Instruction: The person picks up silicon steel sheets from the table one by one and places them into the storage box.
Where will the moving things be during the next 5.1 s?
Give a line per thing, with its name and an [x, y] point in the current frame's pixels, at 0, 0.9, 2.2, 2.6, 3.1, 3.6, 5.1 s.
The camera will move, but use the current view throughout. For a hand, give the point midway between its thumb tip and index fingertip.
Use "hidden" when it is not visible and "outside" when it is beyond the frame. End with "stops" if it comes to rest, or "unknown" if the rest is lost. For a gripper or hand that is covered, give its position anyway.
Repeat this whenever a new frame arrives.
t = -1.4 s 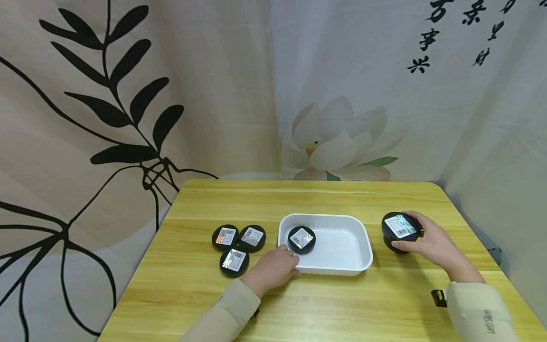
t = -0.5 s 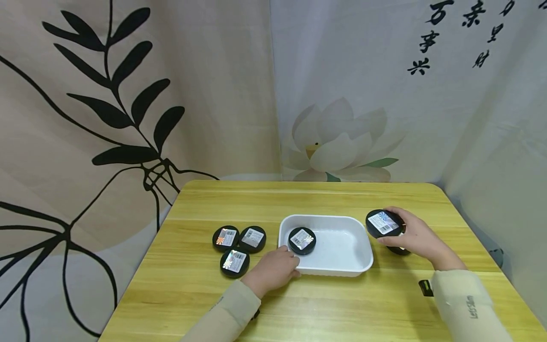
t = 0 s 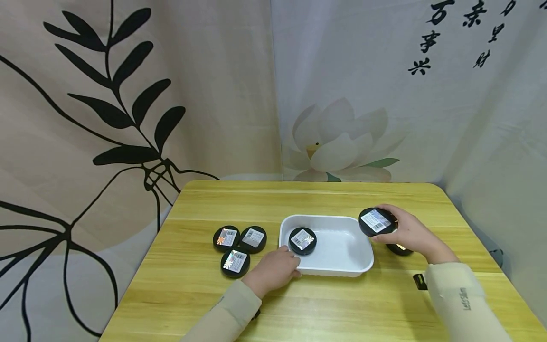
black round disc with barcode label: [376, 221] [358, 220] [337, 224] [333, 227] [331, 230] [330, 232] [330, 238]
right hand: [368, 222] [351, 220] [330, 226] [327, 230] [325, 231] [324, 235] [325, 240]

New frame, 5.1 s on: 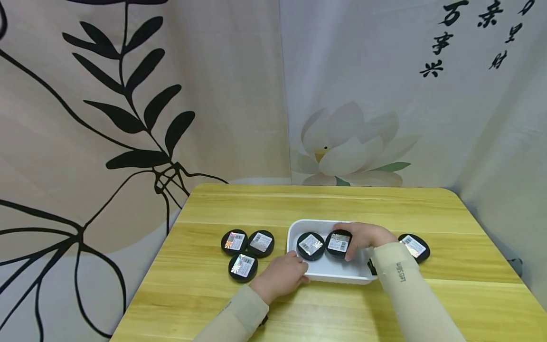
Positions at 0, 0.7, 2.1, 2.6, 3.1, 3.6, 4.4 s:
right hand: [333, 245] [332, 248] [332, 252] [333, 248] [336, 241] [340, 242] [344, 242]

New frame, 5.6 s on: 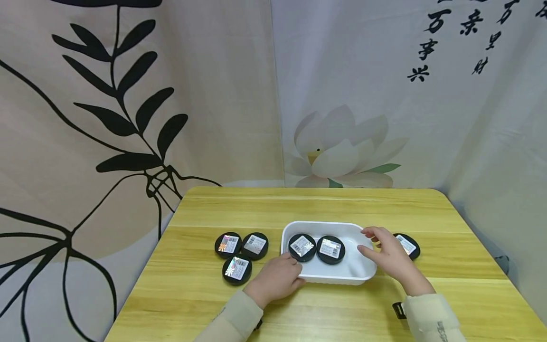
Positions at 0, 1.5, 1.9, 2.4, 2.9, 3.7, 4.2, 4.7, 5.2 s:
right hand: [354, 238] [372, 246] [380, 246] [393, 244] [400, 245] stops

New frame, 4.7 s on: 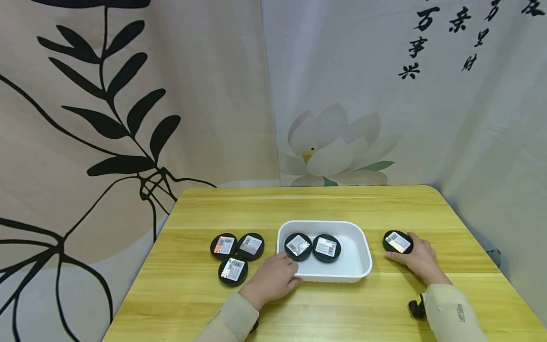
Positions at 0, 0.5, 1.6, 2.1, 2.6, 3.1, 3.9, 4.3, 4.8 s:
black round disc with barcode label: [397, 243] [398, 243] [400, 243] [401, 242] [399, 239] [397, 232] [392, 228] [386, 228] [378, 226]
right hand: [393, 242] [393, 242] [395, 243] [394, 242] [393, 239] [391, 232] [385, 228] [379, 227] [370, 225]

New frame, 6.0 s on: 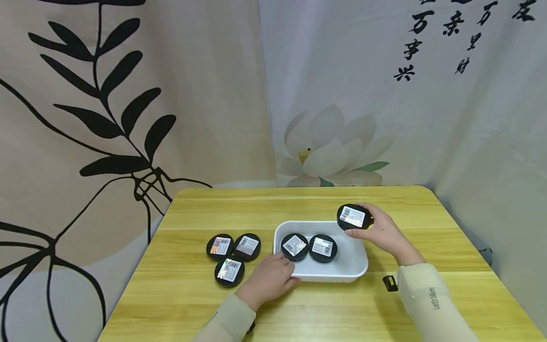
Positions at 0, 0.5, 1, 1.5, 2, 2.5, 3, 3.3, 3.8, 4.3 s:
black round disc with barcode label: [353, 218] [345, 214] [338, 215] [331, 216] [327, 218] [318, 220] [310, 226] [305, 226] [300, 231] [297, 237]
right hand: [347, 217] [339, 214] [332, 215] [324, 216] [320, 217] [312, 221] [303, 227] [299, 227] [293, 232] [291, 238]

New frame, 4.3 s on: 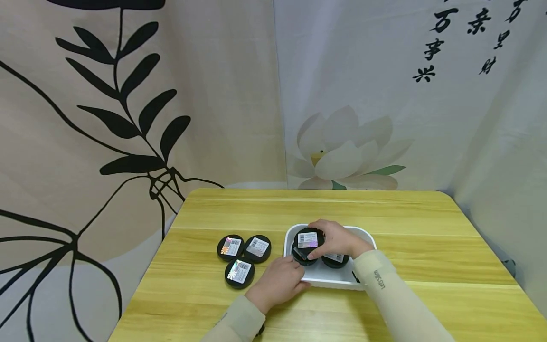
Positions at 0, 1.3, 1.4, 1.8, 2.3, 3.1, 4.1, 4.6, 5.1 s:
right hand: [301, 241] [300, 244] [300, 245] [300, 246] [299, 246] [299, 246] [305, 230] [313, 229] [324, 235]

